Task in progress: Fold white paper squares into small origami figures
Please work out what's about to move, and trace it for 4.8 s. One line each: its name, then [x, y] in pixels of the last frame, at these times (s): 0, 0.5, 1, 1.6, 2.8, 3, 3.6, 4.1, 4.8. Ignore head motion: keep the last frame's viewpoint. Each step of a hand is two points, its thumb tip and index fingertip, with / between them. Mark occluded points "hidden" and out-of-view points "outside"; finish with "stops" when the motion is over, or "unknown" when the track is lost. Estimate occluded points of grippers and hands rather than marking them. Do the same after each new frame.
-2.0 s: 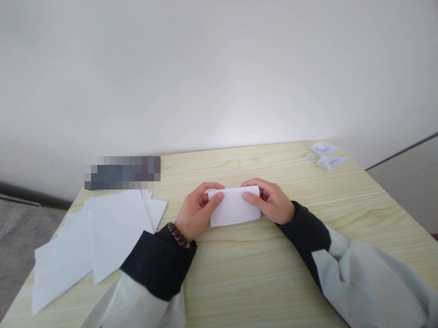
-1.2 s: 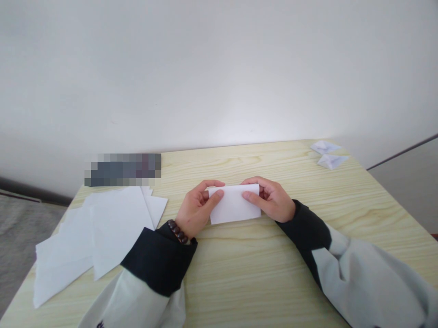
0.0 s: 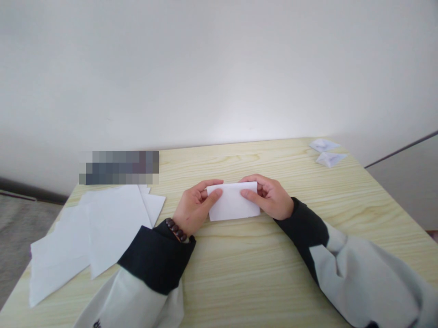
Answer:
white paper sheet being folded into origami: [233, 200] [233, 201] [240, 215] [238, 219] [232, 213] [233, 214] [244, 214] [235, 201] [231, 204]
left hand: [226, 191]/[223, 184] [223, 185]/[224, 188] [232, 197]/[234, 200] [231, 196]/[231, 202] [230, 199]/[228, 199] [226, 198]/[226, 200] [223, 194]/[224, 195] [224, 200]/[225, 188] [221, 202]/[226, 188]
right hand: [242, 194]/[239, 187] [243, 194]/[242, 187] [241, 195]/[237, 192] [241, 199]/[241, 203] [238, 201]/[236, 202] [240, 200]/[238, 204] [248, 197]/[247, 201] [243, 189]/[246, 186] [247, 198]/[234, 195]

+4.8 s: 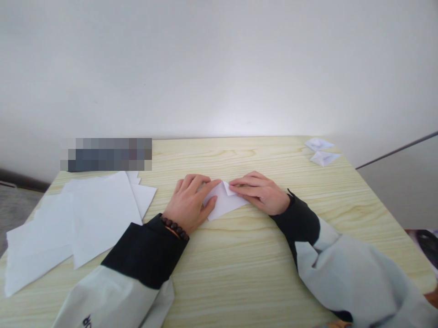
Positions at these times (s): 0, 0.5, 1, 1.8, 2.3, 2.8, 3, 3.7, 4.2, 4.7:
white paper sheet being folded into origami: [224, 200] [225, 200] [224, 201] [227, 200] [226, 202] [220, 207] [221, 210] [232, 208] [225, 213] [224, 211]
left hand: [215, 197]/[220, 183] [214, 198]/[224, 183] [214, 197]/[223, 184] [216, 196]/[225, 184] [224, 194]/[219, 189] [220, 190]/[215, 191] [223, 191]/[220, 193] [216, 192]/[217, 196] [221, 193]/[220, 199] [220, 192]/[217, 202]
right hand: [241, 194]/[228, 191] [241, 196]/[228, 194] [240, 195]/[228, 193] [236, 192]/[236, 194] [245, 192]/[244, 193] [230, 189]/[229, 188] [230, 193]/[228, 195] [244, 192]/[244, 196] [242, 196]/[242, 201] [249, 190]/[245, 198]

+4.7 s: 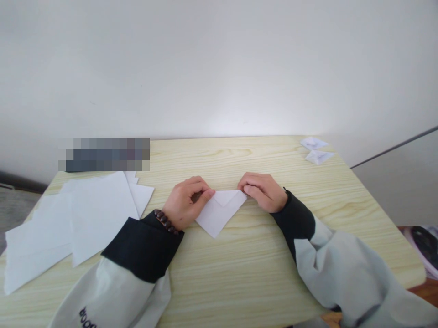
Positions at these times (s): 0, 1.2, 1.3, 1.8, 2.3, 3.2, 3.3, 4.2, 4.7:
white paper sheet being folded into origami: [220, 209] [224, 180] [225, 178] [227, 176] [228, 177] [227, 178] stops
left hand: [215, 190]/[213, 200] [214, 191]/[219, 189] [214, 193]/[219, 189] [215, 197]/[222, 188] [220, 200]/[227, 191] [226, 205]/[229, 193] [227, 205]/[230, 193] [228, 205]/[236, 192] [228, 205]/[236, 193]
right hand: [243, 188]/[240, 196] [230, 198]/[228, 195] [232, 190]/[233, 192] [236, 184]/[234, 182] [236, 181]/[236, 185] [236, 180]/[240, 185] stops

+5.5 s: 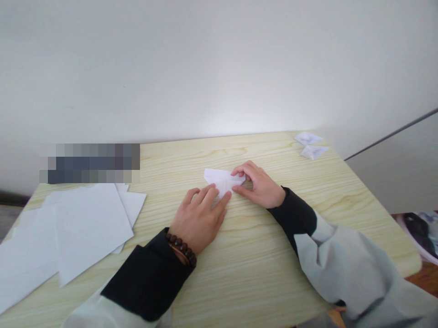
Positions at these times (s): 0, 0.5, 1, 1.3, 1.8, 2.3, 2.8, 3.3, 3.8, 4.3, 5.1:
white paper sheet being folded into origami: [223, 181] [222, 182] [222, 181] [223, 182] [222, 182] [222, 181] [220, 183] [220, 190] [222, 193] stops
left hand: [225, 209]/[231, 196] [222, 209]/[229, 196] [221, 210]/[227, 199] [221, 209]/[227, 200] [221, 210]/[229, 202] [220, 210]/[228, 202] [220, 212]/[231, 204] [214, 197]/[209, 179] [215, 198]/[214, 181] stops
right hand: [234, 188]/[233, 176] [240, 181]/[234, 170] [239, 180]/[232, 172] [234, 189]/[229, 174] [230, 193]/[229, 172] [230, 191]/[229, 171] [230, 190]/[228, 168] [228, 196]/[225, 177] [228, 193]/[223, 181] [227, 194]/[225, 180] [227, 194]/[226, 185]

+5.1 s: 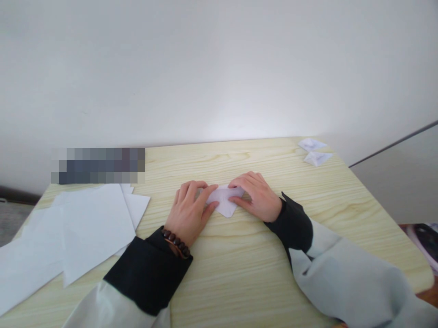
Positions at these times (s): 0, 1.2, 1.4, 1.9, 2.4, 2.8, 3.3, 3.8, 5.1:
left hand: [216, 201]/[216, 188] [219, 204]/[223, 199] [219, 205]/[223, 199] [217, 205]/[222, 199] [215, 203]/[221, 198] [216, 202]/[217, 190] [215, 202]/[215, 194] [215, 203]/[225, 197] [214, 203]/[224, 196]
right hand: [228, 200]/[228, 190] [230, 201]/[223, 198] [231, 200]/[225, 199] [238, 195]/[242, 199] [231, 196]/[239, 196] [230, 202]/[237, 194] [245, 192]/[235, 188] [236, 195]/[228, 196] [241, 191]/[238, 186]

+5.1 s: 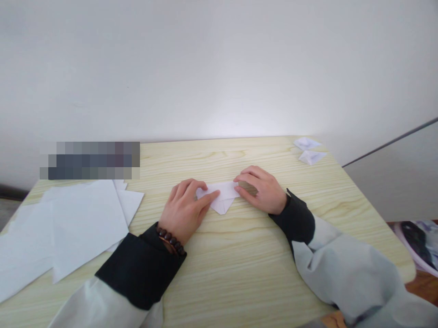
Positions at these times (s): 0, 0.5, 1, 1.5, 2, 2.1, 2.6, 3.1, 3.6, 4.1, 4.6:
left hand: [209, 200]/[220, 193] [211, 199]/[213, 198] [201, 199]/[202, 200] [201, 199]/[203, 197] [200, 198]/[201, 187] [202, 198]/[202, 182] [209, 202]/[207, 185] [207, 203]/[204, 187] [206, 202]/[206, 190] [207, 202]/[206, 185] [208, 198]/[201, 188]
right hand: [237, 189]/[234, 183] [228, 188]/[228, 186] [228, 189]/[227, 187] [228, 188]/[228, 186] [227, 190]/[226, 179] [226, 191]/[226, 181] [224, 201]/[224, 186] [220, 209]/[226, 189] [221, 200]/[221, 187] [223, 200]/[223, 184] [229, 190]/[232, 194]

